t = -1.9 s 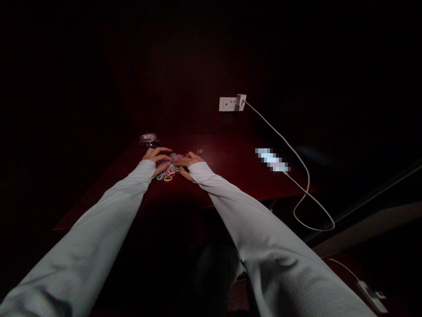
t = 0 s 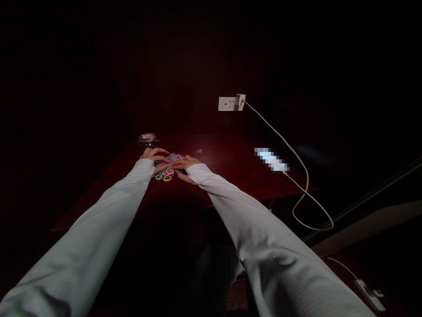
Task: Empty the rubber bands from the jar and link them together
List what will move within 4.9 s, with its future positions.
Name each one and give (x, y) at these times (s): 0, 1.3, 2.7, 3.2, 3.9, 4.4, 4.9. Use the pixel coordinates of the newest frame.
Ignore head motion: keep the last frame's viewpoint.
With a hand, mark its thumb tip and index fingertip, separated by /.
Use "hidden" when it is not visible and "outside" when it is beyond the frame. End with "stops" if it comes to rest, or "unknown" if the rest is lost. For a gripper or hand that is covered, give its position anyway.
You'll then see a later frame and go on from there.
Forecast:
right hand: (175, 173)/(168, 169) (178, 171)/(169, 166) (178, 171)/(170, 166) (179, 168)/(170, 161) stops

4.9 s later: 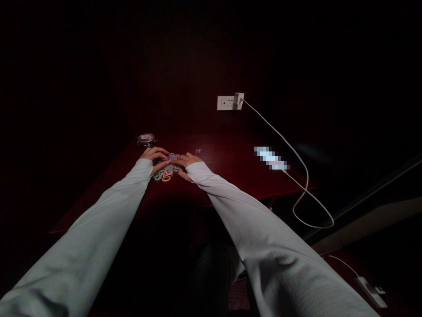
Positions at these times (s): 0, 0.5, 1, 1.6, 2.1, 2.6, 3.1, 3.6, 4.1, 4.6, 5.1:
pink rubber band: hidden hidden hidden hidden (176, 161) (176, 163) (175, 163) (175, 163) (175, 162) (174, 165) (203, 153)
right hand: (178, 169)/(170, 162) (178, 169)/(173, 163) (178, 166)/(176, 160) (182, 163)/(177, 155) (183, 158)/(177, 156) (175, 164)/(174, 163) (175, 165)/(175, 164) (174, 167)/(174, 166) (174, 165)/(175, 164) (175, 166)/(176, 166) (201, 149)/(202, 151)

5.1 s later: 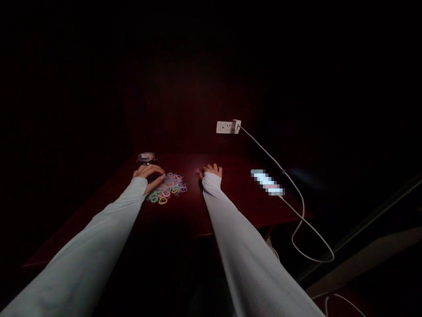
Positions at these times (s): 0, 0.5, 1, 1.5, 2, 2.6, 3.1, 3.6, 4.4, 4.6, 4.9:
left hand: (163, 175)/(163, 175) (157, 171)/(156, 174) (154, 177)/(157, 173) (145, 173)/(142, 180) (159, 176)/(153, 180) (159, 178)/(155, 180) (156, 173)/(155, 177) (154, 171)/(153, 174) (161, 185)/(159, 184) (161, 183)/(159, 184) (161, 180)/(159, 181)
right hand: (199, 170)/(200, 172) (191, 172)/(191, 171) (177, 186)/(175, 183) (164, 203)/(159, 195) (170, 193)/(167, 183) (177, 189)/(180, 183) (172, 193)/(169, 185) (176, 190)/(173, 188) stops

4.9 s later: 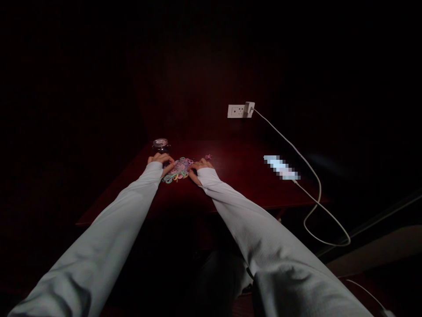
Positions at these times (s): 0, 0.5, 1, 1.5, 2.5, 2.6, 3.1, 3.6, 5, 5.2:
right hand: (189, 171)/(186, 171) (188, 172)/(187, 172) (188, 171)/(186, 172) (182, 176)/(177, 167) (183, 177)/(175, 166) (182, 178)/(175, 167) (182, 178)/(174, 169) (182, 178)/(174, 168) (183, 174)/(179, 165) (184, 174)/(180, 166)

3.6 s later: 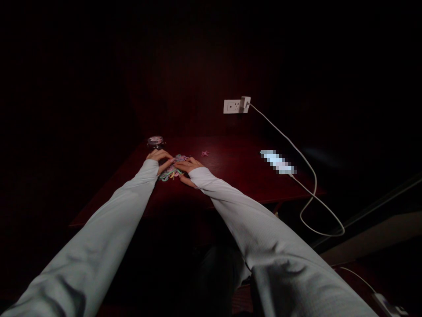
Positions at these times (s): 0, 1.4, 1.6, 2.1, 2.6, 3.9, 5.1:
right hand: (179, 175)/(171, 166) (180, 172)/(175, 162) (181, 172)/(177, 164) (182, 171)/(178, 166) (181, 173)/(172, 165) (181, 172)/(172, 165) (181, 168)/(180, 165)

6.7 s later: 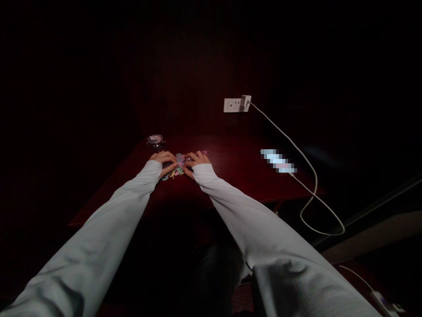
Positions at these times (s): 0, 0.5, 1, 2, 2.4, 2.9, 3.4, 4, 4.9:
pink rubber band: (181, 163) (180, 161) (185, 161) (198, 160) (195, 160) hidden hidden (181, 163) (211, 155)
left hand: (177, 163)/(176, 165) (173, 160)/(172, 161) (169, 153)/(168, 155) (173, 158)/(173, 160) (173, 158)/(173, 160) (173, 158)/(173, 161) (173, 159)/(173, 161) (177, 162)/(177, 164) (174, 159)/(175, 160)
right hand: (182, 167)/(182, 167) (183, 167)/(181, 167) (183, 166)/(182, 166) (199, 153)/(197, 159) (196, 152)/(191, 168) unknown

